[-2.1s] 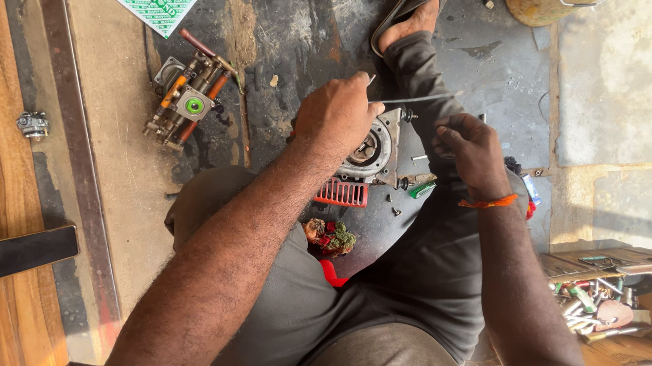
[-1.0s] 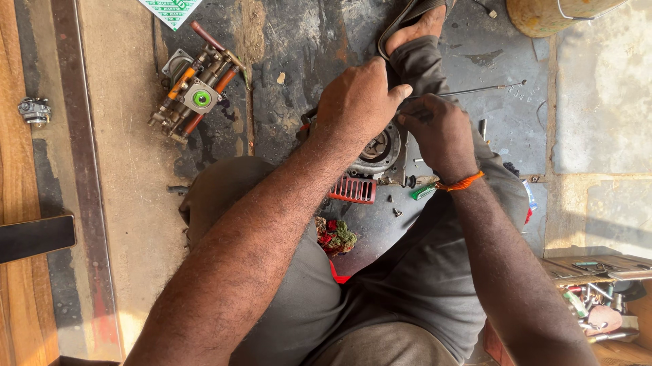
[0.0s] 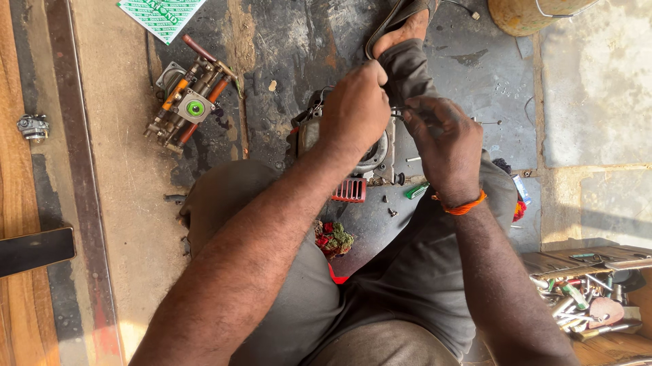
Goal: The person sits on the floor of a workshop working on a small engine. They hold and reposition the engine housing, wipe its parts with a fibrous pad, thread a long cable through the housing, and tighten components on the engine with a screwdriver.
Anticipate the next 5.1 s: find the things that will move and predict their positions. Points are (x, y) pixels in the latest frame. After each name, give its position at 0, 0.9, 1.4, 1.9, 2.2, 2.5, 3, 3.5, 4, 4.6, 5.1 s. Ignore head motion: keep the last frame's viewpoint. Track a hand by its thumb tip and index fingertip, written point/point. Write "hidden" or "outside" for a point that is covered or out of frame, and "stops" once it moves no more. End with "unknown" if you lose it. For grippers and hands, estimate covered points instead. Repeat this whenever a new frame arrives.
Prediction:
left hand: (381, 89)/(379, 77) (375, 122)/(365, 116) (376, 120)/(366, 114) (378, 122)/(366, 112) (377, 121)/(367, 111) (375, 117)/(368, 108) (374, 101)/(366, 89) (378, 101)/(363, 85) (380, 100)/(362, 90) (383, 112)/(376, 104) (378, 111)/(376, 105)
right hand: (404, 118)/(410, 103) (391, 123)/(395, 114) (389, 126)/(385, 115) (390, 121)/(396, 114) (390, 116)/(399, 115) (384, 112)/(397, 116) (386, 113)/(398, 115) (386, 116)/(401, 120) (383, 113)/(398, 115) (430, 150)/(441, 157) (402, 174)/(415, 176)

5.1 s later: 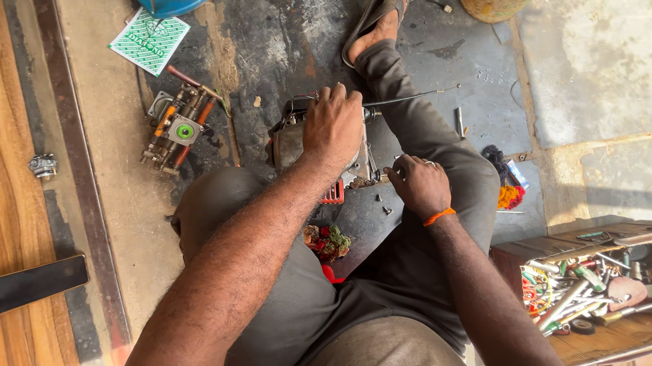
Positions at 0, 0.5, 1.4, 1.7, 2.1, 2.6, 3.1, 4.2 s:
left hand: (351, 113)/(348, 107) (363, 122)/(345, 110) (359, 125)/(351, 109) (355, 122)/(345, 110) (353, 120)/(344, 109) (344, 113)/(337, 106) (345, 122)/(331, 107) (344, 123)/(328, 112)
right hand: (386, 171)/(400, 172) (385, 170)/(400, 170) (385, 172)/(400, 173) (386, 172)/(400, 173) (414, 156)/(423, 154) (521, 187)/(516, 188) (474, 207)/(472, 213) (465, 225)/(461, 230)

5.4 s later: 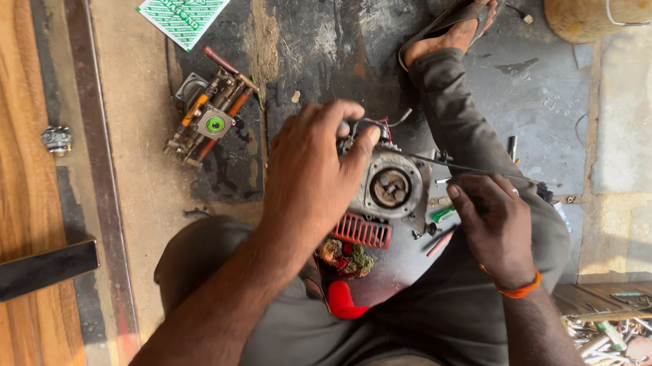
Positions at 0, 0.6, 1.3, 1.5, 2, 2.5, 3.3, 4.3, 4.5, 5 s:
left hand: (376, 134)/(357, 119) (367, 221)/(354, 166) (359, 203)/(354, 149) (353, 213)/(354, 147) (332, 196)/(353, 147) (348, 211)/(352, 144) (364, 209)/(353, 141) (377, 150)/(340, 110) (381, 151)/(343, 113) (387, 151)/(349, 115)
right hand: (457, 192)/(461, 180) (461, 132)/(452, 132) (446, 136)/(439, 137) (452, 136)/(441, 138) (452, 133)/(439, 135) (459, 146)/(447, 145) (407, 218)/(422, 213) (422, 165)/(430, 147) (424, 167)/(429, 149) (424, 167)/(429, 152)

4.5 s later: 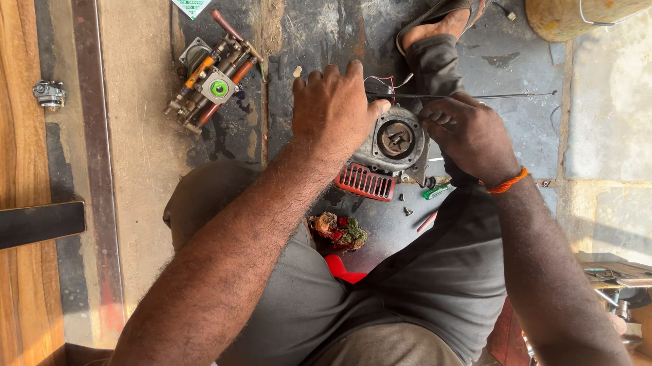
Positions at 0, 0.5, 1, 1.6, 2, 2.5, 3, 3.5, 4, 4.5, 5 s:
left hand: (387, 107)/(352, 72) (393, 107)/(357, 74) (397, 118)/(362, 76) (401, 91)/(359, 44) (403, 100)/(362, 56) (390, 111)/(352, 69) (392, 93)/(350, 59) (404, 98)/(365, 63) (414, 106)/(374, 69) (413, 100)/(373, 84) (417, 99)/(379, 80)
right hand: (425, 127)/(430, 111) (425, 127)/(430, 114) (429, 128)/(425, 115) (432, 137)/(430, 118) (437, 141)/(428, 122) (433, 146)/(436, 126) (436, 150)/(435, 128) (432, 134)/(426, 119) (430, 127)/(428, 109) (425, 127)/(431, 109) (427, 123)/(424, 109)

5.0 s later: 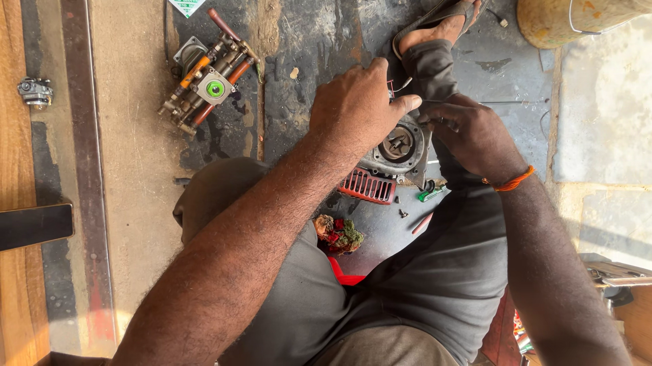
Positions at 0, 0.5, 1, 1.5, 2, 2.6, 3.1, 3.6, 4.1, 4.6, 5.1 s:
left hand: (418, 103)/(380, 84) (421, 103)/(381, 85) (420, 103)/(381, 85) (421, 104)/(381, 85) (422, 104)/(384, 87) (420, 106)/(383, 88) (422, 107)/(384, 94) (402, 92)/(378, 78) (378, 105)/(382, 100) (377, 96)/(377, 96) (383, 97)/(378, 99)
right hand: (426, 127)/(424, 113) (424, 129)/(432, 114) (426, 130)/(426, 113) (421, 128)/(430, 110) (423, 132)/(430, 115) (425, 131)/(428, 112) (436, 126)/(438, 111) (406, 107)/(410, 89) (406, 117)/(406, 102) (402, 117)/(401, 102) (398, 114)/(402, 101)

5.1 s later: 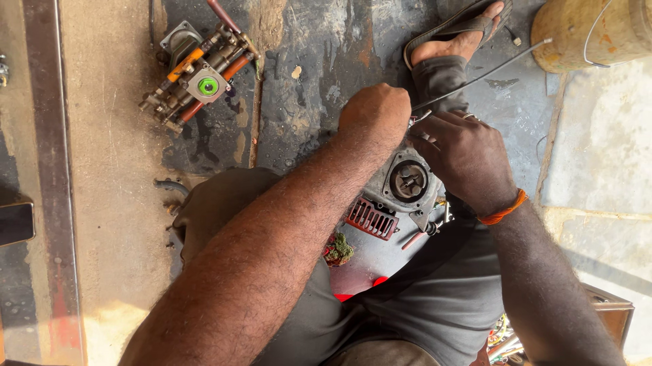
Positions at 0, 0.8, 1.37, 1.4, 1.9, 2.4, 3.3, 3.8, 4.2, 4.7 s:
right hand: (411, 145)/(417, 132) (412, 141)/(421, 134) (407, 144)/(418, 130) (407, 144)/(418, 130) (411, 144)/(421, 129) (410, 139)/(419, 131) (420, 148)/(426, 135) (395, 224)/(392, 207) (390, 218)/(390, 202) (389, 216)/(397, 202)

